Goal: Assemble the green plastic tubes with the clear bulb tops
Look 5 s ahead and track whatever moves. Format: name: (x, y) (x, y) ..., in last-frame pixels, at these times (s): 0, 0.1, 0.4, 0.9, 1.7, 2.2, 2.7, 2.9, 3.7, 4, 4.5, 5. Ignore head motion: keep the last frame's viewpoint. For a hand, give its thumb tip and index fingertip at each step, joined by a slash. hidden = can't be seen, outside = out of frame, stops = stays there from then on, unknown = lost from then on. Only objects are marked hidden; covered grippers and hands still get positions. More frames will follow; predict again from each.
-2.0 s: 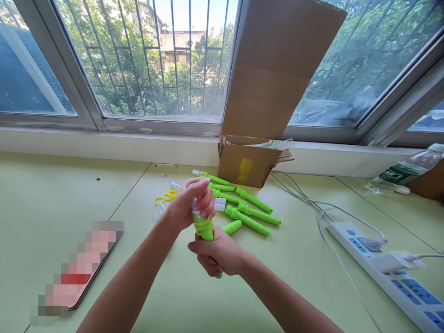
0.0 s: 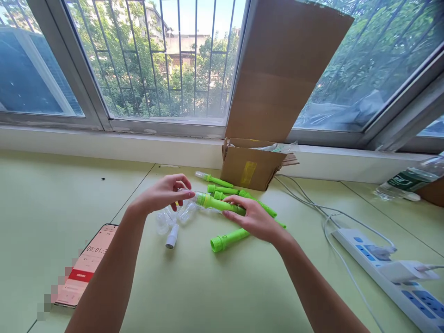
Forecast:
green plastic tube: (222, 205) (221, 204) (220, 195) (218, 180) (211, 181) (215, 184) stops
clear bulb top: (196, 197) (193, 194) (195, 190) (200, 176) (195, 178) stops
green plastic tube: (222, 196) (222, 196) (222, 196) (222, 196) (222, 196) (222, 196) (225, 198) (226, 198) (228, 193) (233, 193) (238, 193) (243, 194)
left hand: (195, 195)/(192, 193) (197, 197)/(195, 193) (196, 191)/(194, 188) (194, 186)/(191, 187) (188, 187)/(185, 188) (182, 189)/(177, 190) (183, 202)/(180, 200) (183, 203)/(180, 200) (183, 206)/(182, 203) (179, 205)/(180, 201) (178, 202)/(179, 199) (182, 203)/(182, 200)
right hand: (224, 213)/(221, 206) (224, 212)/(219, 204) (221, 201)/(217, 195) (221, 184)/(220, 180) (217, 185)/(214, 181) (223, 190)/(221, 187) (230, 202)/(227, 196) (231, 204)/(227, 197) (232, 199)/(228, 192) (236, 200)/(231, 190) (242, 204)/(237, 199) (250, 207)/(236, 180)

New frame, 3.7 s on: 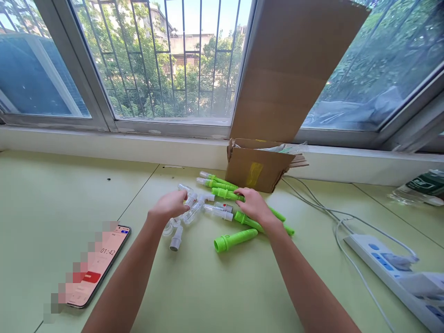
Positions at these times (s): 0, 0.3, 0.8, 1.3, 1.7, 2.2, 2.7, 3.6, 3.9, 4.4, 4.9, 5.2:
green plastic tube: (234, 196) (239, 196) (246, 197) (251, 198) (248, 204) stops
left hand: (188, 208)/(187, 204) (183, 207)/(185, 203) (183, 203)/(183, 201) (187, 205)/(187, 202) (186, 205)/(185, 202) (191, 208)/(190, 205) (192, 210)/(192, 206) (176, 200)/(180, 197) (175, 207)/(183, 205) (177, 204)/(183, 202) (183, 193)/(188, 196) (187, 192)/(193, 195)
right hand: (238, 202)/(233, 194) (242, 203)/(237, 192) (249, 208)/(243, 202) (257, 210)/(242, 182) (251, 215)/(237, 193) (247, 209)/(239, 190) (248, 213)/(239, 203) (250, 215)/(242, 206) stops

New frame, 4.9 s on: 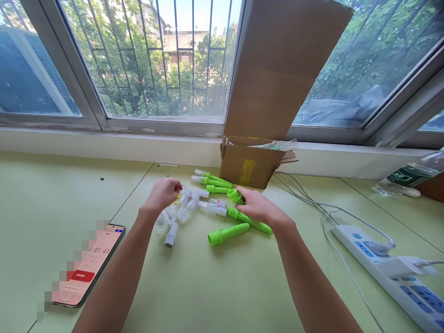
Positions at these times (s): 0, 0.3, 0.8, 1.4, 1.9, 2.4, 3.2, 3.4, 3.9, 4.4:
green plastic tube: (239, 200) (239, 200) (239, 200) (236, 202) (232, 205) (229, 204) (229, 203) (230, 202) stops
yellow plastic ring: (178, 196) (182, 194) (189, 190) (200, 196) (206, 196) (213, 194) (218, 194) (217, 194) (220, 191) (222, 190)
left hand: (177, 190)/(182, 193) (181, 190)/(187, 192) (187, 189)/(192, 189) (196, 192)/(201, 193) (205, 198)/(209, 197) (213, 199)/(216, 195) (218, 200)/(222, 193) (216, 198)/(221, 192) (216, 196)/(220, 191) (219, 196)/(223, 194)
right hand: (242, 210)/(236, 203) (242, 210)/(236, 203) (241, 210)/(236, 203) (238, 212)/(234, 205) (232, 215)/(227, 209) (229, 214)/(224, 207) (228, 212)/(217, 193) (229, 210)/(218, 190) stops

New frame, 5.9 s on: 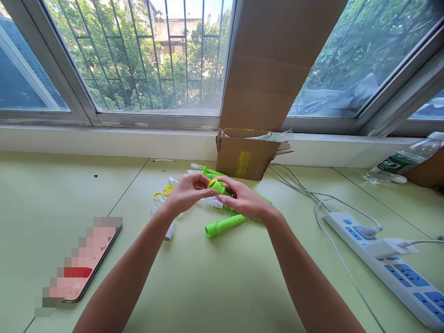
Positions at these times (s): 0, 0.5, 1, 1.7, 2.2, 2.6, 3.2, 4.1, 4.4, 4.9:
green plastic tube: (223, 191) (227, 191) (230, 191) (230, 189) (229, 185) (233, 195) (234, 198) (234, 196) (233, 196) (233, 183)
yellow plastic ring: (212, 183) (214, 183) (215, 183) (216, 181) (216, 174) (217, 173) (216, 176) (216, 174) stops
left hand: (219, 192)/(213, 188) (220, 194)/(213, 190) (222, 193)/(213, 188) (218, 190)/(214, 186) (217, 182)/(211, 180) (217, 182)/(215, 179) (219, 186)/(216, 182) (219, 185)/(211, 185) (219, 184)/(212, 184) (219, 184)/(214, 177)
right hand: (219, 198)/(211, 184) (219, 197)/(214, 184) (221, 198)/(214, 181) (219, 195)/(215, 180) (218, 189)/(215, 173) (220, 184)/(214, 172) (220, 191)/(210, 176) (221, 188)/(211, 173) (220, 189)/(212, 171) (220, 188)/(216, 167)

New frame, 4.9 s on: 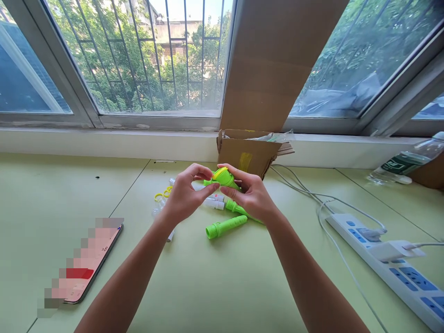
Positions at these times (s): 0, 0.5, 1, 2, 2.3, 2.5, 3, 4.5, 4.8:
green plastic tube: (234, 185) (234, 190) (229, 191) (239, 200) (237, 202) (237, 201) (231, 201) (229, 200) (226, 191)
yellow plastic ring: (219, 173) (216, 177) (215, 179) (222, 177) (219, 179) (221, 175) (215, 174) (213, 171) (210, 173)
left hand: (219, 185)/(215, 179) (220, 186)/(214, 180) (214, 188)/(211, 185) (212, 184)/(216, 180) (211, 185)/(214, 183) (213, 183)/(215, 182) (207, 182)/(207, 187) (210, 181)/(209, 179) (205, 180)/(205, 180)
right hand: (221, 190)/(216, 168) (217, 194)/(212, 170) (212, 192)/(210, 172) (228, 183)/(214, 179) (226, 184)/(213, 184) (227, 180)/(214, 180) (219, 181)/(214, 185) (218, 184)/(212, 171) (216, 189)/(212, 170)

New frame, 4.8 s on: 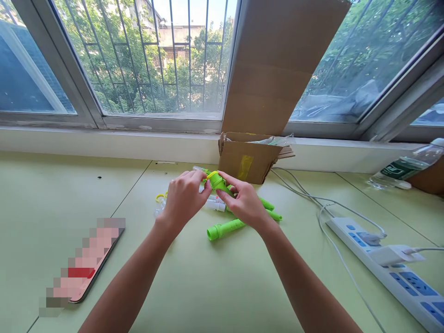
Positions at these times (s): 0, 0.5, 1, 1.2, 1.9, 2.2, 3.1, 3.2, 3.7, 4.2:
green plastic tube: (228, 193) (228, 196) (225, 196) (226, 196) (219, 196) (218, 196) (227, 196) (228, 195) (223, 192) (218, 188)
yellow plastic ring: (212, 175) (210, 177) (209, 177) (210, 178) (206, 177) (203, 178) (209, 176) (210, 174) (203, 173) (202, 173)
left hand: (207, 182)/(207, 182) (205, 186)/(204, 189) (201, 186)/(199, 190) (202, 189)/(201, 193) (203, 187)/(200, 191) (203, 185)/(198, 192) (203, 188)/(202, 191) (204, 188)/(203, 191) (200, 182)/(199, 184) (199, 184)/(198, 187)
right hand: (219, 191)/(215, 172) (219, 193)/(214, 173) (216, 192)/(213, 173) (216, 194)/(213, 175) (222, 202)/(211, 176) (226, 202)/(209, 179) (223, 197)/(213, 192) (223, 195)/(213, 186) (225, 194)/(214, 176) (227, 198)/(211, 177)

